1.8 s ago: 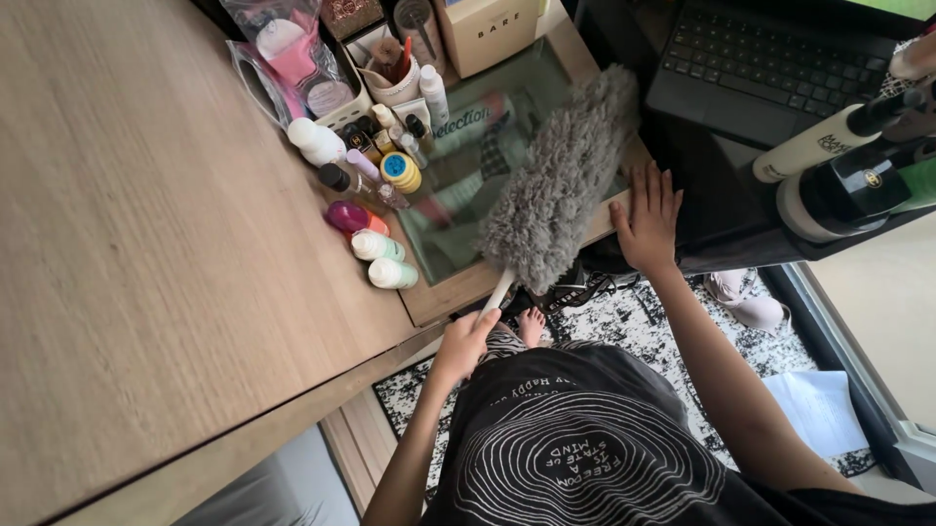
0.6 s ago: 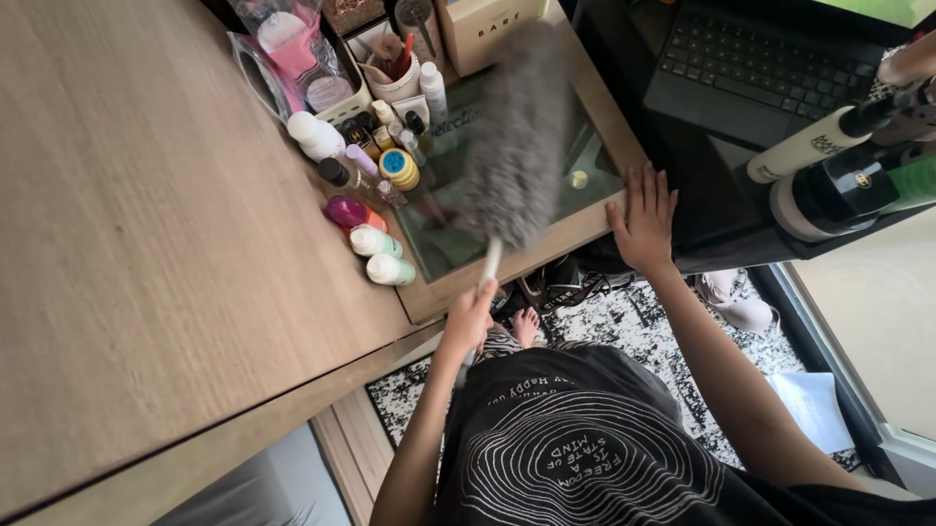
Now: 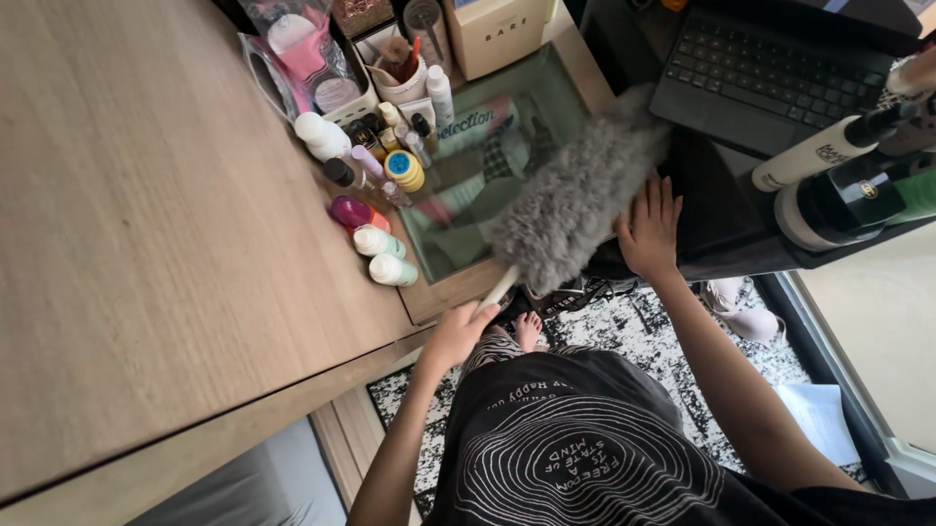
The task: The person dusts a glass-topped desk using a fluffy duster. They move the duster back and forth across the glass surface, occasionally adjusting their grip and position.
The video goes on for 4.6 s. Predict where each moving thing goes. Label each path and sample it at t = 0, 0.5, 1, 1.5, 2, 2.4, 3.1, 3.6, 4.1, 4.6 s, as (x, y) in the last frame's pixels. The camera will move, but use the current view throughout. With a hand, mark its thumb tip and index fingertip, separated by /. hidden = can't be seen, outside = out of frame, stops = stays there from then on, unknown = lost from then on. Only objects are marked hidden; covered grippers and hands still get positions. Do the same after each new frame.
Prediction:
gray fluffy duster with white handle: (570, 205) (561, 197) (523, 171) (504, 159) (506, 154) (515, 160) (570, 191) (561, 191) (569, 202) (548, 185)
left hand: (498, 301)/(486, 313) (502, 302)/(480, 310) (488, 287)/(483, 301) (479, 287)/(482, 298) (487, 281)/(490, 293) (482, 285)/(486, 302) (503, 298)/(503, 312) (495, 294)/(493, 320) (499, 313)/(494, 325) (496, 303)/(489, 327)

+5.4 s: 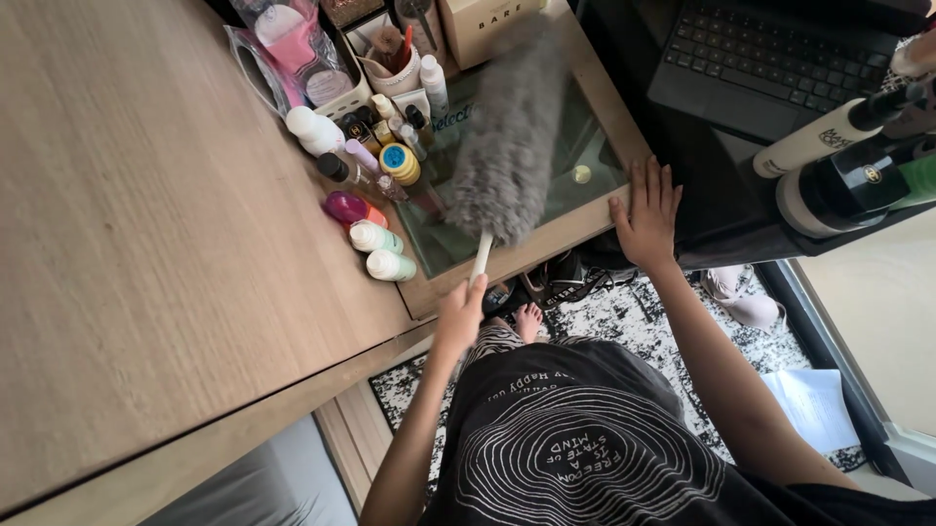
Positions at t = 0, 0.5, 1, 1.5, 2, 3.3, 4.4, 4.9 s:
gray fluffy duster with white handle: (507, 148) (513, 145) (524, 148) (525, 158) (538, 154) (520, 155) (574, 188) (573, 190)
left hand: (485, 279)/(486, 298) (488, 276)/(491, 299) (494, 277)/(495, 299) (493, 284)/(493, 311) (499, 286)/(497, 310) (486, 280)/(486, 305) (503, 295)/(498, 312) (500, 300)/(498, 316)

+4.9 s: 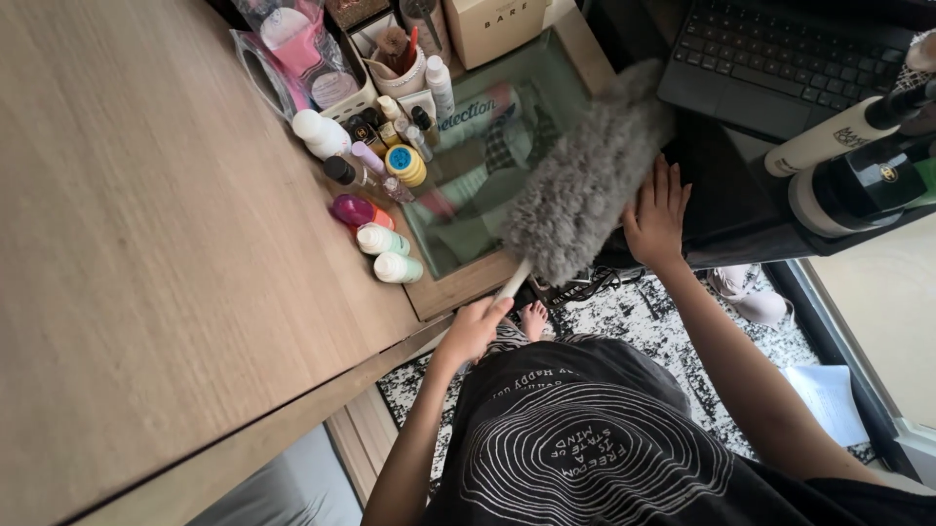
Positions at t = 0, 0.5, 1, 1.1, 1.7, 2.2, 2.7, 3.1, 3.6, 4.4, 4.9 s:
gray fluffy duster with white handle: (581, 190) (564, 176) (556, 177) (534, 158) (536, 158) (522, 152) (512, 157) (494, 146) (510, 144) (574, 137) (593, 188)
left hand: (508, 301)/(505, 316) (504, 299)/(500, 316) (506, 299)/(500, 321) (495, 284)/(496, 306) (514, 286)/(514, 307) (499, 284)/(502, 297) (484, 285)/(490, 306) (483, 278)/(491, 296) (490, 278)/(497, 295) (582, 303)/(582, 296) (486, 248)/(481, 257)
right hand: (625, 196)/(643, 165) (622, 196)/(643, 160) (621, 195)/(642, 161) (621, 196)/(643, 161) (620, 196)/(641, 161) (621, 196)/(643, 161) (622, 194)/(642, 160) (620, 197)/(642, 161) (620, 196)/(642, 161) (584, 283)/(580, 272) (662, 298)/(671, 308)

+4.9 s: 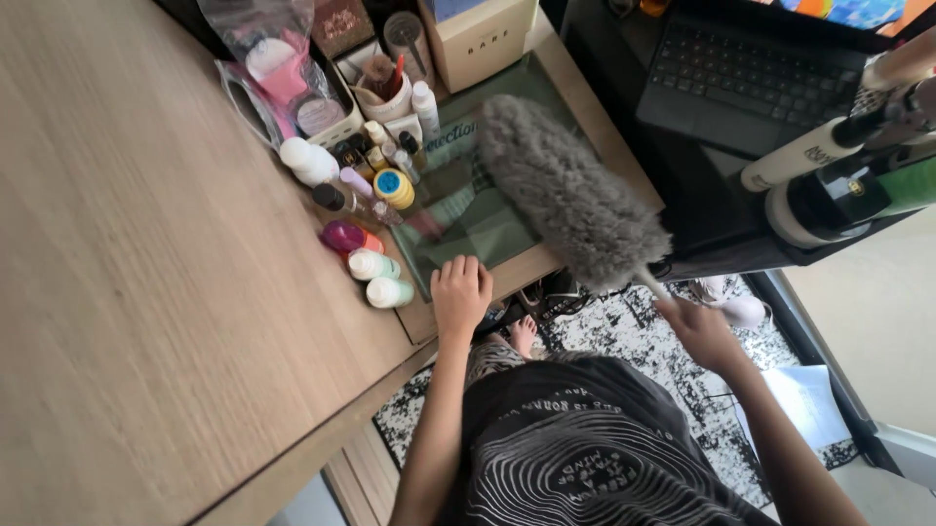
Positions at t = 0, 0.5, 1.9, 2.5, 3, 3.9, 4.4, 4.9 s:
gray fluffy duster with white handle: (579, 205) (601, 211) (565, 216) (596, 193) (589, 190) (574, 199) (592, 183) (603, 176)
right hand: (653, 311)/(661, 320) (682, 312)/(703, 345) (649, 303)/(658, 328) (668, 290)/(677, 318) (656, 291)/(662, 317) (646, 299)/(655, 313) (658, 288)/(667, 300) (654, 280)/(659, 298)

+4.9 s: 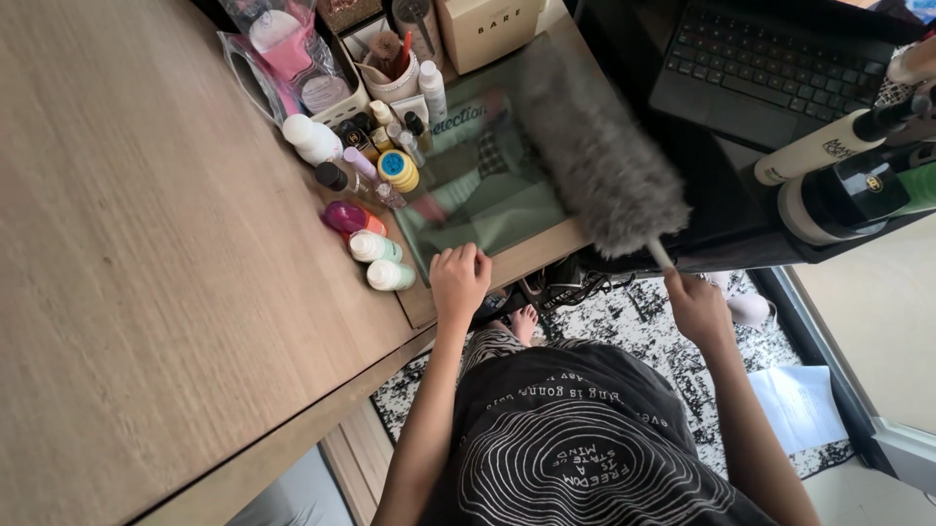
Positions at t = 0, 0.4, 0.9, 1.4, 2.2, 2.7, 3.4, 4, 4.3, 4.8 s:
gray fluffy duster with white handle: (611, 164) (577, 205) (555, 208) (560, 190) (639, 144) (623, 163) (596, 178) (576, 187) (621, 162) (570, 204)
right hand: (658, 272)/(662, 290) (667, 280)/(680, 293) (656, 293)/(663, 321) (631, 290)/(635, 322) (665, 267)/(671, 290) (669, 281)/(676, 300) (639, 305)/(646, 319) (626, 310)/(632, 310) (659, 281)/(672, 299) (638, 301)/(648, 321)

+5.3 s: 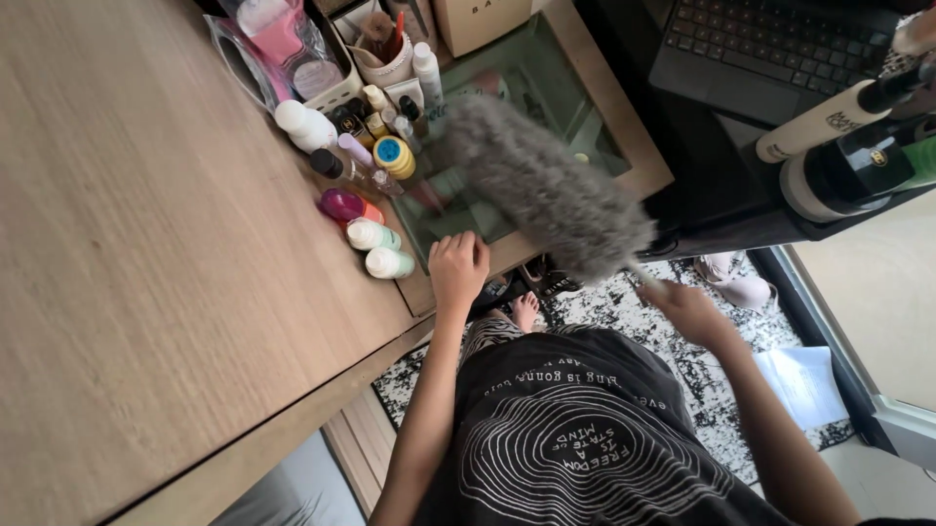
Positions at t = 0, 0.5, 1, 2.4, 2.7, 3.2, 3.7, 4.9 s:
gray fluffy duster with white handle: (553, 197) (543, 214) (531, 221) (609, 148) (596, 182) (575, 203) (577, 195) (616, 133)
right hand: (640, 294)/(650, 299) (635, 304)/(645, 316) (625, 304)/(633, 314) (646, 273)/(656, 301) (677, 274)/(690, 283) (670, 289)/(680, 306) (656, 290)/(672, 311) (652, 257)/(659, 282)

